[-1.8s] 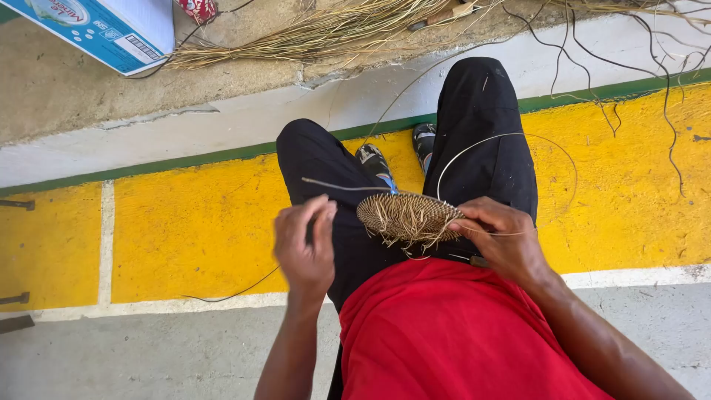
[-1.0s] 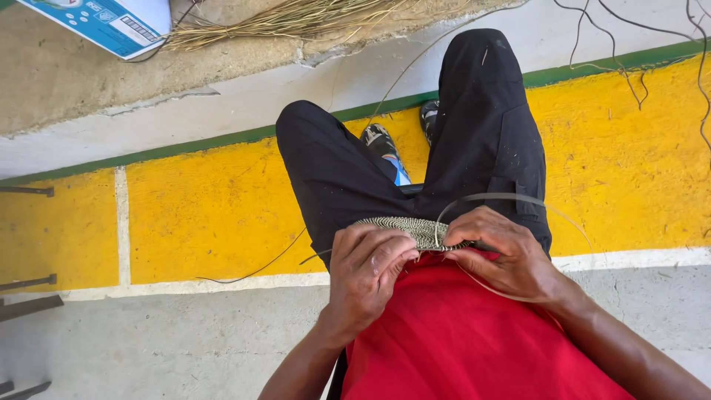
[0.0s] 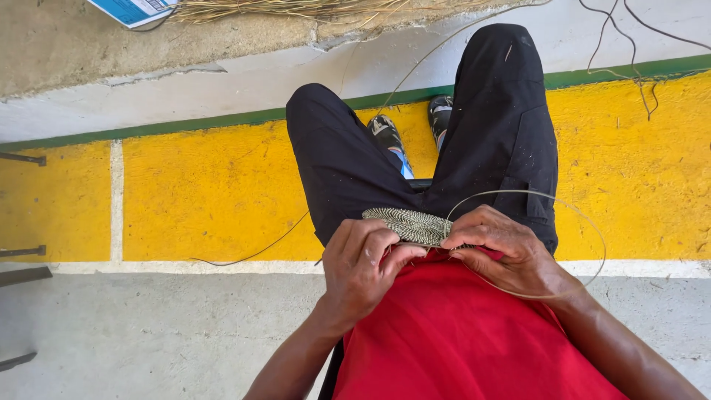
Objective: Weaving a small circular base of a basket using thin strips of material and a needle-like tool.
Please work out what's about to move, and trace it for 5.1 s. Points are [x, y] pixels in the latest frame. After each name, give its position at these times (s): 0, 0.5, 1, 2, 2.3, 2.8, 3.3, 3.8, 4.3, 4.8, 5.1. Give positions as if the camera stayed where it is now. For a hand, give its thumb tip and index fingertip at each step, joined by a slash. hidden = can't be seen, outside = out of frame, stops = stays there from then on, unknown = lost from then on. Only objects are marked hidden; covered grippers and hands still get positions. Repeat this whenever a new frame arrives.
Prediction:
small round woven basket base: [411, 227] [416, 224] [443, 224] [449, 207] [450, 208] [450, 207] [441, 201] [450, 203] [446, 202] [454, 205] [454, 209]
thin pale weaving strip: [583, 213] [593, 208] [478, 153] [507, 140] [518, 135] [615, 123] [559, 116] [504, 241] [513, 136] [491, 123] [514, 103]
left hand: [423, 246]/[392, 238] [432, 247]/[406, 234] [431, 211]/[446, 205] [438, 184]/[469, 181] [441, 184]/[472, 180] [436, 184]/[468, 175] [432, 175]/[453, 158] [432, 179]/[457, 169] [432, 182]/[457, 174] [440, 190]/[468, 181] [446, 179]/[459, 179]
right hand: [455, 258]/[446, 243] [463, 258]/[449, 243] [461, 190]/[461, 191] unknown

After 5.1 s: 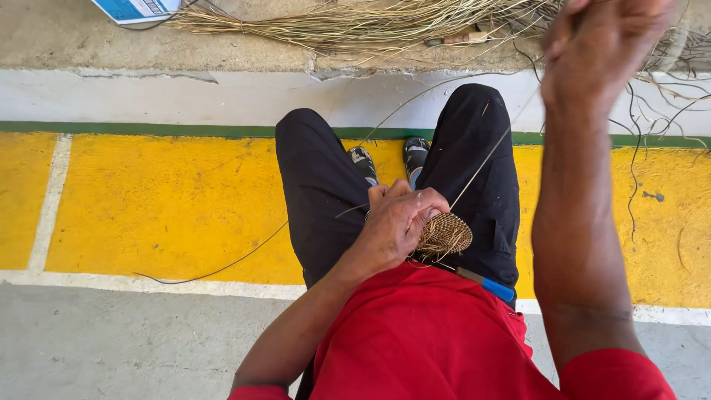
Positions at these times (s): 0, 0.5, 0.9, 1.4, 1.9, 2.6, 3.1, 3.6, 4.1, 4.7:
small round woven basket base: [440, 234] [433, 223] [435, 220] [431, 224] [434, 236] [444, 244] [441, 239] [438, 237] stops
thin pale weaving strip: [494, 150] [503, 162] [498, 103] [527, 142] [461, 315] [463, 188] [496, 213] [481, 165] [508, 124] [515, 152]
left hand: [435, 207]/[446, 208] [429, 189]/[438, 188] [430, 190]/[444, 187] [433, 193]/[445, 186] [427, 214]/[445, 208] [431, 220]/[456, 217] [426, 219]/[452, 216] [432, 209]/[444, 203] [434, 205]/[444, 200] [431, 210]/[449, 200]
right hand: outside/[584, 2] [703, 135]/[703, 140] [466, 197]/[473, 188] [450, 203]/[454, 197] [445, 203]/[437, 197] [488, 140]/[483, 140] [463, 165]/[455, 163] [562, 92]/[542, 112] [475, 218]/[485, 205] [459, 219]/[469, 213]

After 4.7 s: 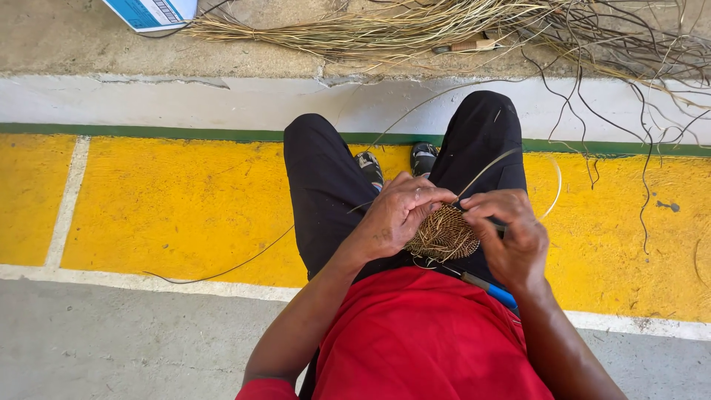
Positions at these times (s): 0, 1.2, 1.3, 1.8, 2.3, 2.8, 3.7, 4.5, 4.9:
small round woven basket base: [442, 232] [452, 234] [452, 238] [449, 230] [447, 232] [445, 231] [456, 241] [454, 240] [455, 251]
thin pale weaving strip: [522, 150] [463, 178] [462, 170] [539, 144] [525, 129] [514, 141] [469, 187] [522, 231] [460, 163]
left hand: [437, 208]/[454, 199] [441, 213]/[460, 210] [443, 214]/[460, 212] [440, 202]/[448, 195] [440, 203]/[451, 199] [440, 202]/[449, 198] [448, 219]/[460, 216] [444, 215]/[459, 213] [443, 221]/[457, 220]
right hand: [465, 217]/[475, 211] [480, 100]/[474, 107] [491, 51]/[482, 60] [670, 68]/[637, 81] [473, 213]/[478, 205] [462, 211]/[465, 205] [488, 147]/[487, 146] [480, 173]/[468, 172] [455, 105]/[457, 120]

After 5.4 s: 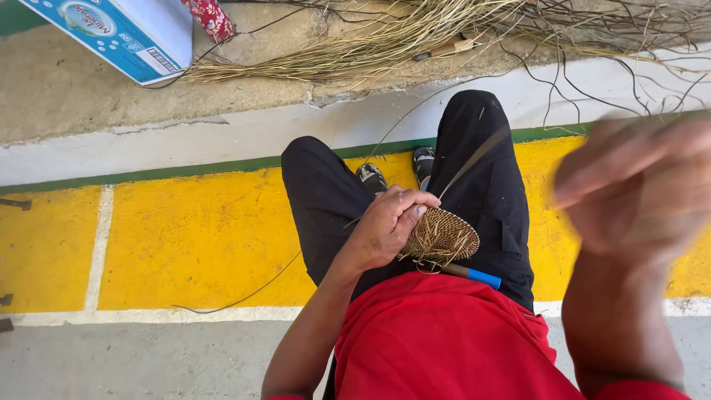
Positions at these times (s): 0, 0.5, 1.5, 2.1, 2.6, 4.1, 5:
small round woven basket base: [440, 236] [441, 237] [421, 247] [408, 251] [423, 257] [443, 238] [444, 234]
thin pale weaving strip: [483, 150] [497, 138] [472, 242] [475, 342] [475, 264] [493, 151] [454, 288]
left hand: [423, 207]/[434, 201] [426, 210]/[436, 203] [414, 238]/[416, 218] [414, 274]/[401, 264] [412, 252]/[416, 244] [417, 218]/[440, 208] [427, 220]/[444, 211]
right hand: [617, 174]/[596, 179] [457, 215]/[459, 207] [444, 248]/[449, 230] [435, 279]/[440, 267] [437, 211]/[433, 210] [469, 227]/[476, 215] [451, 205]/[443, 194]

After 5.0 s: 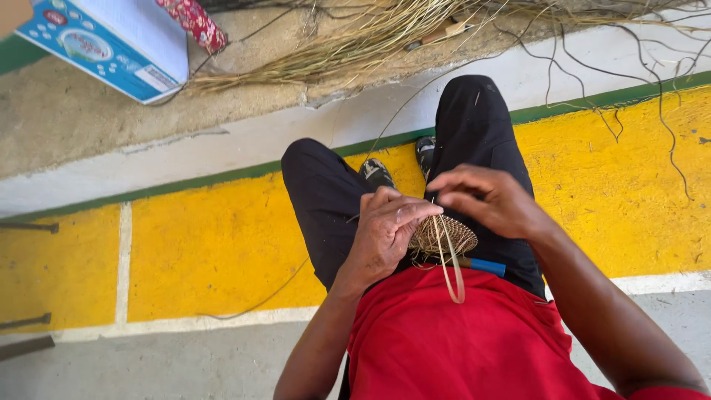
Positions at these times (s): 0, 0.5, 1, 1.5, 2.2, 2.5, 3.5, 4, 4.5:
small round woven basket base: [441, 236] [443, 242] [453, 247] [440, 237] [432, 239] [431, 240] [444, 244] [447, 245] [453, 232]
thin pale weaving strip: [458, 289] [470, 197] [448, 181] [519, 156] [477, 176] [478, 183] [437, 182] [447, 181] [441, 155]
left hand: [423, 222]/[439, 212] [427, 220]/[440, 211] [432, 228]/[448, 223] [419, 215]/[431, 208] [418, 217]/[433, 206] [417, 220]/[435, 206] [425, 226]/[440, 217] [428, 225]/[442, 218] [427, 215]/[437, 208]
right hand: [449, 204]/[440, 193] [460, 164]/[454, 151] [453, 40]/[445, 51] [640, 146]/[624, 110] [445, 234]/[447, 223] [442, 231]/[447, 221] [444, 148]/[441, 147] [433, 171]/[431, 170] [431, 57]/[420, 52]

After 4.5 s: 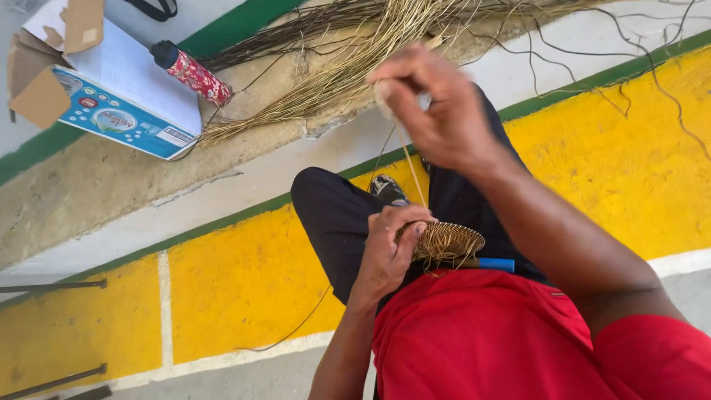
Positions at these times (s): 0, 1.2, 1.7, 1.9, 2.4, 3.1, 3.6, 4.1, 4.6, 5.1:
small round woven basket base: [447, 241] [425, 246] [435, 248] [436, 247] [442, 247] [437, 241] [428, 248] [427, 250] [435, 251] [438, 258]
thin pale weaving strip: [413, 172] [434, 194] [444, 270] [420, 191] [419, 203] [406, 188] [424, 178] [422, 187] [437, 262] [443, 283]
left hand: [420, 228]/[428, 220] [408, 229]/[419, 217] [411, 232]/[423, 223] [413, 233]/[425, 223] [418, 232]/[431, 224] [410, 225]/[414, 218] [409, 228]/[416, 222] [411, 231]/[418, 219] [409, 238]/[418, 227] [418, 250]/[428, 241]
right hand: [388, 90]/[378, 88] [433, 234]/[429, 224] [425, 217]/[417, 210] [419, 155]/[419, 155] [408, 172]/[404, 175] [419, 117]/[408, 119] [431, 232]/[430, 221] [428, 235]/[426, 224] [437, 232]/[427, 224] [426, 225]/[421, 219]

